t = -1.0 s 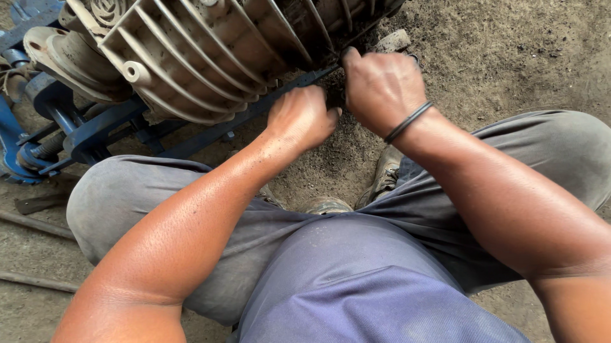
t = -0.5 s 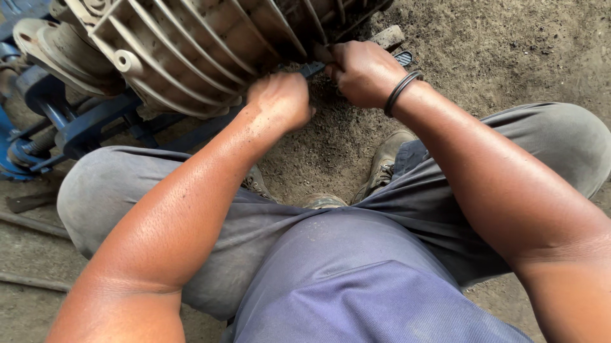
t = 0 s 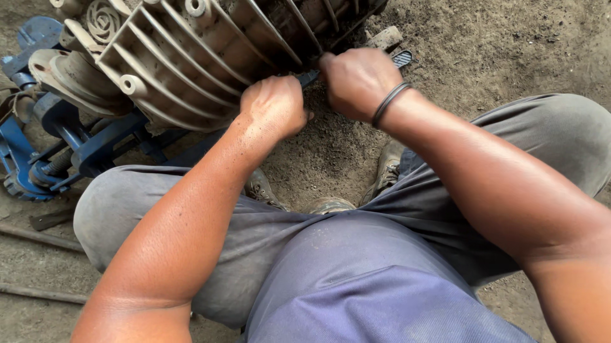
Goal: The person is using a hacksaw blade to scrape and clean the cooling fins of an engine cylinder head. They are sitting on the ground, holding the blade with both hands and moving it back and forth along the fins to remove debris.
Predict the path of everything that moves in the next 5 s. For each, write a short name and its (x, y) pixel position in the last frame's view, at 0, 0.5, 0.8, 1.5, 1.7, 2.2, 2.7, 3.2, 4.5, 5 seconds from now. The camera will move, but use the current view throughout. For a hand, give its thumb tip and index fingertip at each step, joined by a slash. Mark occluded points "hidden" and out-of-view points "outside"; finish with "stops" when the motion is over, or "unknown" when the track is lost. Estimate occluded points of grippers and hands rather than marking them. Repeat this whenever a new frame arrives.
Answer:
orange hacksaw blade: (308, 58) (301, 52) (307, 56) (308, 67) (316, 67) (304, 56) (318, 62) (374, 150) (357, 142) (360, 141)
left hand: (311, 119)/(287, 107) (312, 124)/(288, 109) (309, 127)/(290, 107) (309, 129)/(291, 109) (308, 127)/(292, 111) (312, 130)/(295, 112) (310, 133)/(293, 112) (314, 126)/(295, 112) (316, 142)/(296, 122) (314, 145)/(298, 125)
right hand: (335, 72)/(338, 71) (321, 73)/(328, 73) (318, 79)/(325, 82) (318, 81)/(321, 83) (319, 81)/(323, 83) (315, 78)/(321, 79) (320, 77)/(325, 77) (310, 74)/(319, 76) (300, 74)/(303, 77) (297, 68)/(302, 78)

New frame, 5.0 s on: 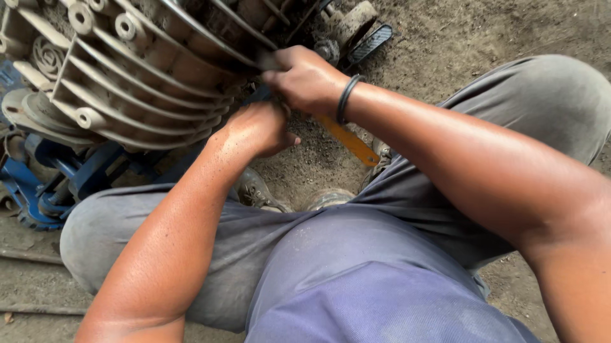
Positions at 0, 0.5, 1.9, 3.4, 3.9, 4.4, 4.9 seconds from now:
orange hacksaw blade: (340, 134) (337, 141) (350, 150) (369, 155) (377, 162) (291, 67) (270, 59)
left hand: (295, 145)/(277, 127) (292, 142)/(276, 128) (197, 26)/outside (227, 48)/outside (227, 46)/outside (226, 45)/outside (229, 45)/outside
right hand: (261, 71)/(269, 80) (261, 72)/(273, 83) (262, 52)/(270, 69) (290, 76)/(295, 87) (291, 79)/(299, 87) (291, 75)/(298, 84) (280, 74)/(289, 84)

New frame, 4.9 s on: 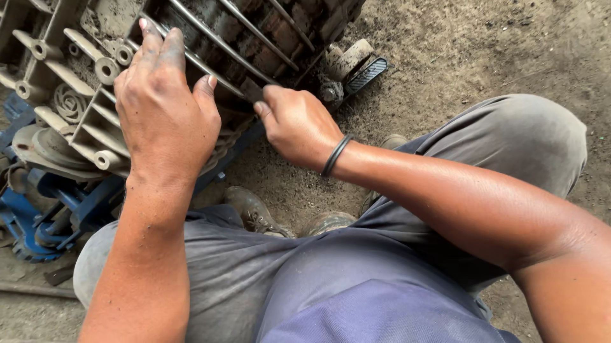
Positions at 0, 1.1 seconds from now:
orange hacksaw blade: (252, 91) (365, 183)
left hand: (209, 81)/(169, 39) (181, 84)/(165, 37)

